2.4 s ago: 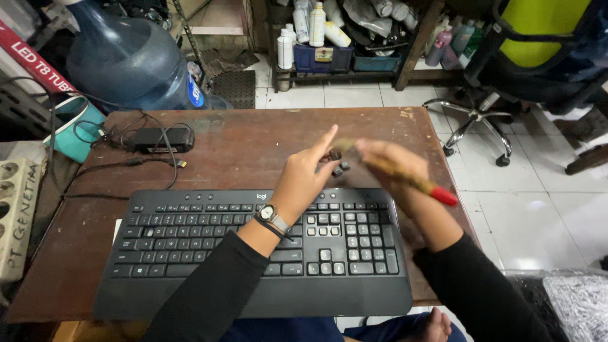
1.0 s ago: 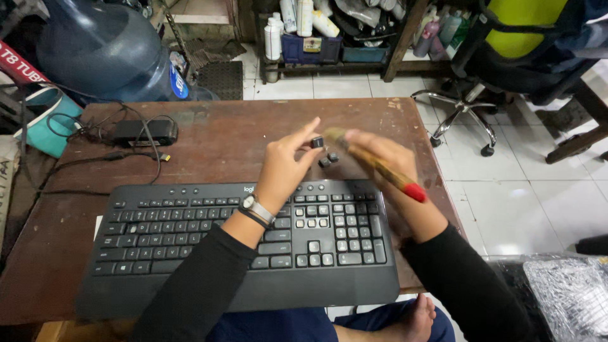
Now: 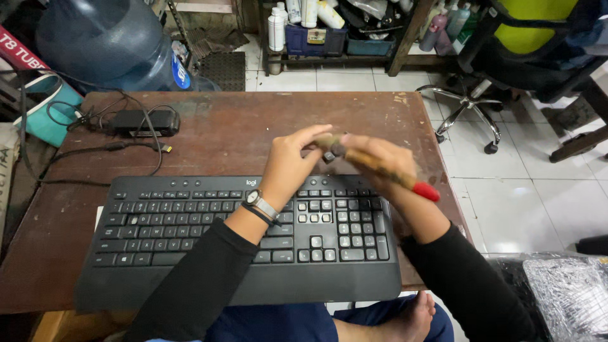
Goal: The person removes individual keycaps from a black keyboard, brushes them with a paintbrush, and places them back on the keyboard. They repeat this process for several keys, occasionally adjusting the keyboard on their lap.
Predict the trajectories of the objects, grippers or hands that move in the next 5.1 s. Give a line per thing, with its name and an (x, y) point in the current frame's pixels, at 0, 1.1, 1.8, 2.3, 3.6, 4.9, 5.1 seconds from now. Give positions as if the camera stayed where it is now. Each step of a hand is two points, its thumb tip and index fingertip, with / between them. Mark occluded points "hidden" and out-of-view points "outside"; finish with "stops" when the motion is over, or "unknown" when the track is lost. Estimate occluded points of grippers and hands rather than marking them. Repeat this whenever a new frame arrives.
wooden paintbrush with red tip: (378, 167) (391, 136) (386, 139) stops
black keycap: hidden (326, 146) (307, 186) (308, 184) (294, 203) stops
left hand: (323, 150)/(332, 127) (329, 155)/(329, 139) (316, 198)/(302, 182) (307, 197)/(306, 177) (288, 208)/(289, 200) (286, 197)/(287, 188) (287, 197)/(288, 188)
right hand: (347, 153)/(342, 149) (396, 131)/(396, 130) (316, 195)/(307, 184) (314, 190)/(307, 182) (302, 210)/(300, 209) stops

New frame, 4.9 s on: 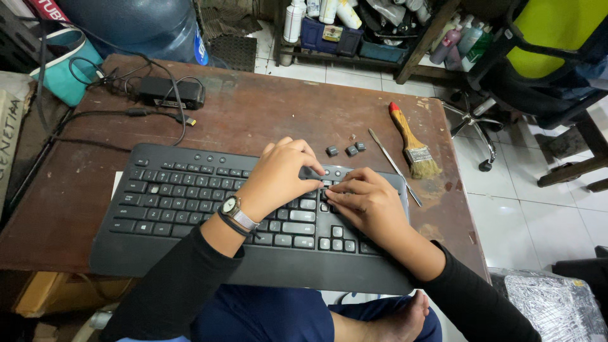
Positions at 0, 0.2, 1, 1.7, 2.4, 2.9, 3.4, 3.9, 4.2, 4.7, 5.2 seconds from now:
wooden paintbrush with red tip: (411, 142) (411, 142) (411, 142) (411, 142) (411, 142) (411, 142) (411, 142) (411, 142) (409, 137) (449, 109) (410, 161)
black keycap: (360, 146) (360, 146) (360, 146) (360, 146) (360, 146) (360, 144) (347, 168) (345, 164) (342, 164) (343, 165) (337, 158)
left hand: (316, 184)/(318, 176) (317, 185)/(319, 176) (322, 197)/(322, 190) (321, 195)/(320, 194) (322, 171)/(321, 168) (327, 160)/(328, 156) (347, 179)/(350, 154) (345, 171)/(346, 154) (348, 166)/(351, 153) (349, 179)/(349, 155) (343, 173)/(343, 152)
right hand: (332, 200)/(328, 198) (332, 200)/(328, 198) (332, 201)/(329, 200) (333, 200)/(334, 201) (358, 169)/(358, 171) (364, 151)/(365, 133) (353, 175)/(357, 157) (349, 178)/(354, 156) (407, 136)/(425, 127) (427, 133)/(420, 120) (381, 167)/(385, 150)

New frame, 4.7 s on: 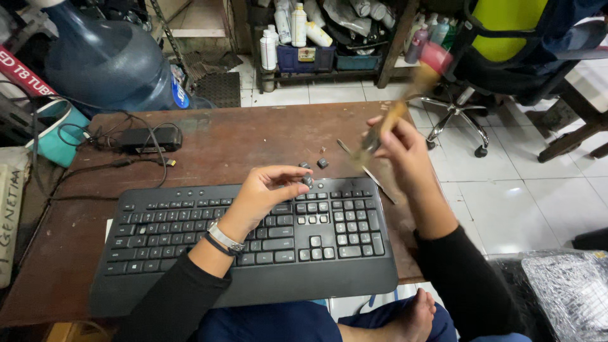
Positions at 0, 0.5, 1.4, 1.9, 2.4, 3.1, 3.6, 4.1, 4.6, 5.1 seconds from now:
wooden paintbrush with red tip: (395, 111) (368, 165) (369, 167) (365, 160) (368, 164) (362, 173) (355, 192) (363, 161) (388, 150) (383, 155)
black keycap: (307, 180) (303, 174) (298, 175) (301, 176) (301, 174) (299, 176) (300, 178) (301, 179) (293, 164) (307, 177)
left hand: (311, 191)/(309, 169) (308, 186)/(305, 168) (302, 184)/(299, 169) (305, 186)/(300, 173) (306, 184)/(302, 170) (302, 183)/(304, 171) (303, 191)/(303, 172) (305, 186)/(304, 172) (286, 163)/(295, 162) (301, 176)/(308, 181)
right hand: (375, 137)/(370, 126) (338, 175)/(340, 160) (329, 177)/(333, 162) (330, 173)/(335, 159) (335, 175)/(338, 159) (327, 181)/(335, 164) (321, 192)/(328, 180) (336, 171)/(343, 162) (379, 161)/(387, 137) (314, 187)/(313, 173)

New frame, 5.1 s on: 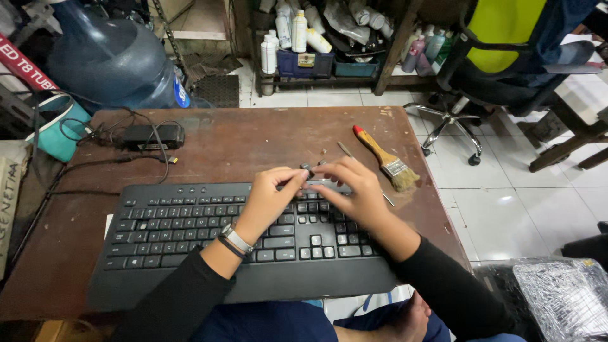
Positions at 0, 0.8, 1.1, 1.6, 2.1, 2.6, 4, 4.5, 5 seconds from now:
black keycap: (310, 174) (314, 195) (298, 217) (301, 215) (318, 187) (317, 192) (321, 212) (321, 217) (324, 212)
left hand: (304, 173)/(311, 179) (307, 192)/(310, 194) (300, 187)/(302, 189) (298, 182)/(299, 183) (310, 194)/(314, 181) (309, 189)/(314, 176) (316, 206)/(314, 195) (309, 201)/(309, 195) (308, 202)/(310, 196)
right hand: (316, 184)/(316, 170) (324, 195)/(319, 192) (314, 207)/(310, 207) (302, 219)/(300, 210) (324, 188)/(324, 177) (322, 201)/(316, 184) (326, 218)/(322, 208) (325, 222)/(326, 221) (325, 219)/(325, 210)

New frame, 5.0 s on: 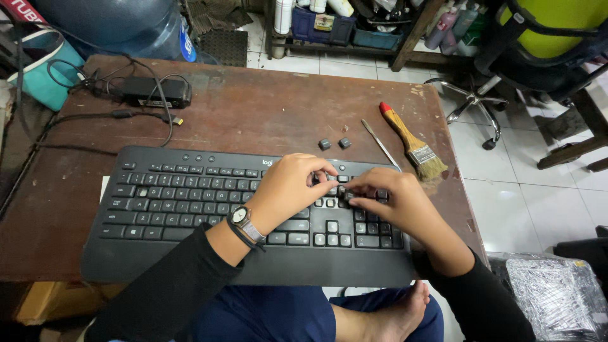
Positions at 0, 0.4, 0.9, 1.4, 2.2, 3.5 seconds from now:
black keycap: (344, 143) (344, 143) (344, 143) (344, 143) (341, 153) (324, 140)
left hand: (331, 185)/(333, 178) (333, 194)/(336, 189) (332, 188)/(332, 185) (329, 170)/(329, 169) (340, 163)/(341, 142) (327, 154)/(326, 130)
right hand: (348, 206)/(349, 196) (347, 210)/(348, 204) (347, 214)/(349, 215) (352, 208)/(349, 206) (338, 163)/(338, 144) (379, 140)/(381, 127)

